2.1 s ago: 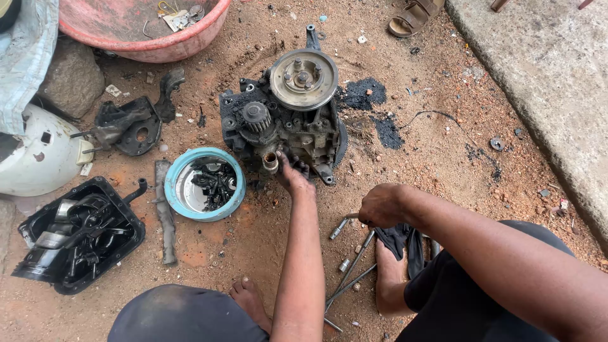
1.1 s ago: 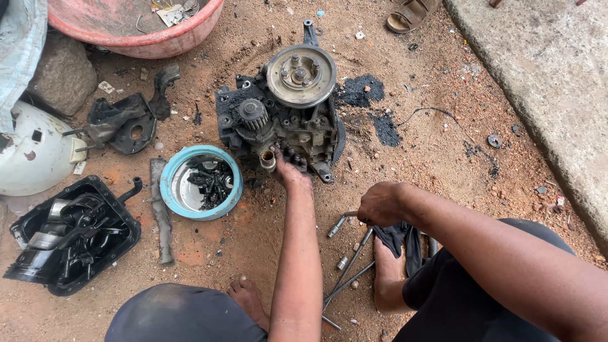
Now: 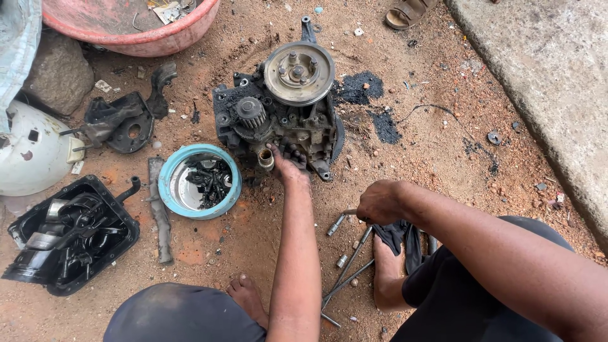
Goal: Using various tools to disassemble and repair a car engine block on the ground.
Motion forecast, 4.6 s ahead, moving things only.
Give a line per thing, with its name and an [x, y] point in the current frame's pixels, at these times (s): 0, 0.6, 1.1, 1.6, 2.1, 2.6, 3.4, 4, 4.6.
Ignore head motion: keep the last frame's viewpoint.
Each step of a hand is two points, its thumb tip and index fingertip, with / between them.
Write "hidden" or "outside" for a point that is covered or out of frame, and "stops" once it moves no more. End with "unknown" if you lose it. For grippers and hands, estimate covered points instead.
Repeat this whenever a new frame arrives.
long steel wrench bar: [346, 215] [346, 214] [345, 214] [346, 214] [346, 215] [352, 222] [365, 226] [361, 197] [330, 106]
left hand: [268, 144]/[288, 141] [275, 145]/[285, 146] [271, 147]/[285, 141] [275, 143]/[284, 147] [273, 145]/[285, 147] [288, 157]/[293, 156] [256, 200]/[249, 197] [358, 218]/[348, 219] [377, 122]/[357, 108]
right hand: [369, 224]/[376, 215] [370, 225]/[375, 215] [369, 227]/[375, 218] [369, 223]/[377, 217] [369, 223]/[377, 216] [371, 226]/[380, 217] [371, 212]/[383, 209] [373, 184]/[377, 181] [397, 151]/[346, 103]

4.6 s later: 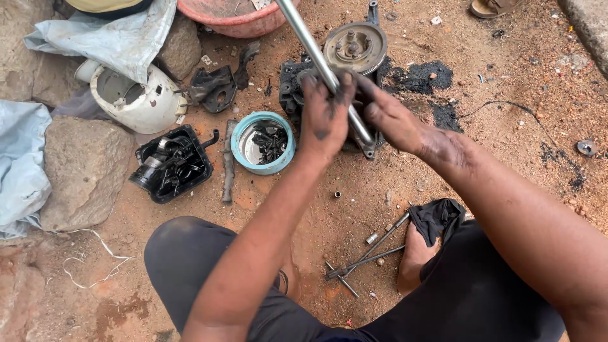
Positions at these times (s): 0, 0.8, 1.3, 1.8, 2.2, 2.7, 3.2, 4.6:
long steel wrench bar: [323, 68] [342, 112] [334, 117] [331, 109] [329, 113] [332, 128] [335, 104] [397, 163]
left hand: [351, 81]/[350, 74] [264, 139]/[262, 107] [257, 138]/[257, 107] [258, 139]/[258, 105] [257, 139]/[256, 107] [257, 138]/[255, 108] [257, 138]/[257, 108] [264, 142]/[264, 111]
right hand: [371, 110]/[349, 71] [381, 136]/[382, 128] [367, 131]/[369, 125] [369, 126]/[372, 121] [370, 123]/[372, 117] [370, 132]/[365, 124] [377, 113]/[376, 103] [408, 158]/[421, 156]

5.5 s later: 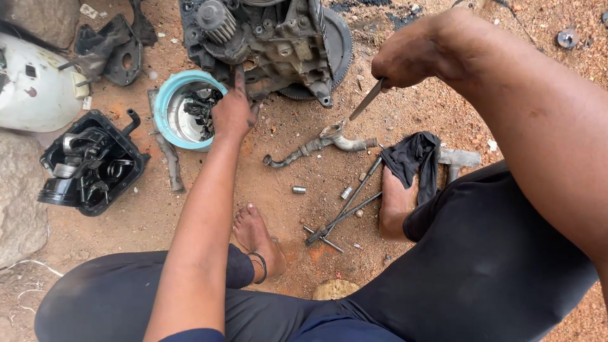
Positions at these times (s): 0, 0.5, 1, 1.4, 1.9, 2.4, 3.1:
long steel wrench bar: [368, 99] [359, 113] [345, 60] [379, 31] [462, 5] [479, 48] [475, 60]
left hand: [259, 109]/[234, 67] [265, 105]/[237, 68] [269, 99]/[239, 64] [271, 100]/[233, 64] [261, 97]/[226, 64] stops
right hand: [388, 84]/[397, 79] [414, 48]/[393, 84] [377, 52]/[385, 50] outside outside outside [464, 10]/outside

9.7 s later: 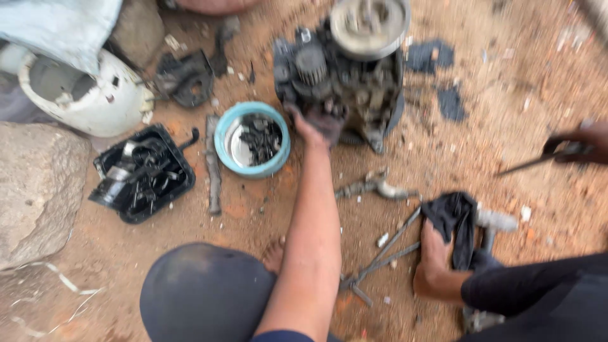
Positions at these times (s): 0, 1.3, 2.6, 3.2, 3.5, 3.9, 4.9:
bent metal coolant pipe: [371, 187] [371, 187] [371, 187] [371, 187] [365, 166] [361, 163] [376, 162]
left hand: [285, 105]/[323, 90] [301, 115]/[330, 105] [289, 107]/[319, 92] [326, 126]/[340, 132] [364, 168]/[362, 160] [352, 165]/[354, 154] [370, 162]/[371, 161]

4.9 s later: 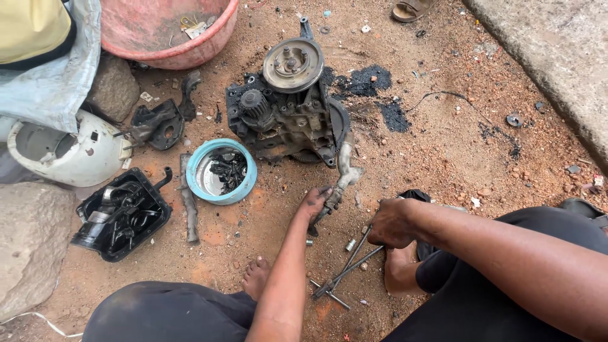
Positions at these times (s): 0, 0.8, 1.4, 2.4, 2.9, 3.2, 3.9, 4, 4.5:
long steel wrench bar: hidden hidden hidden [370, 245] [370, 240] [360, 230] [365, 246] [363, 245] [353, 240]
bent metal coolant pipe: [337, 192] [345, 170] [369, 177] [188, 130] [108, 166] [142, 138] stops
left hand: [333, 192]/[335, 190] [330, 165]/[343, 183] [361, 199]/[350, 183] [189, 149]/[177, 138] [106, 177]/[94, 174] [58, 127]/[37, 106] [128, 180]/[117, 170] [136, 179]/[125, 167] [251, 188]/[249, 173]
right hand: [389, 246]/[390, 237] [389, 248]/[388, 238] [399, 258]/[395, 251] [447, 228]/[441, 218] [410, 247]/[403, 233] [391, 251]/[385, 238] [388, 267]/[385, 253] [386, 262]/[383, 253] [379, 263]/[378, 253]

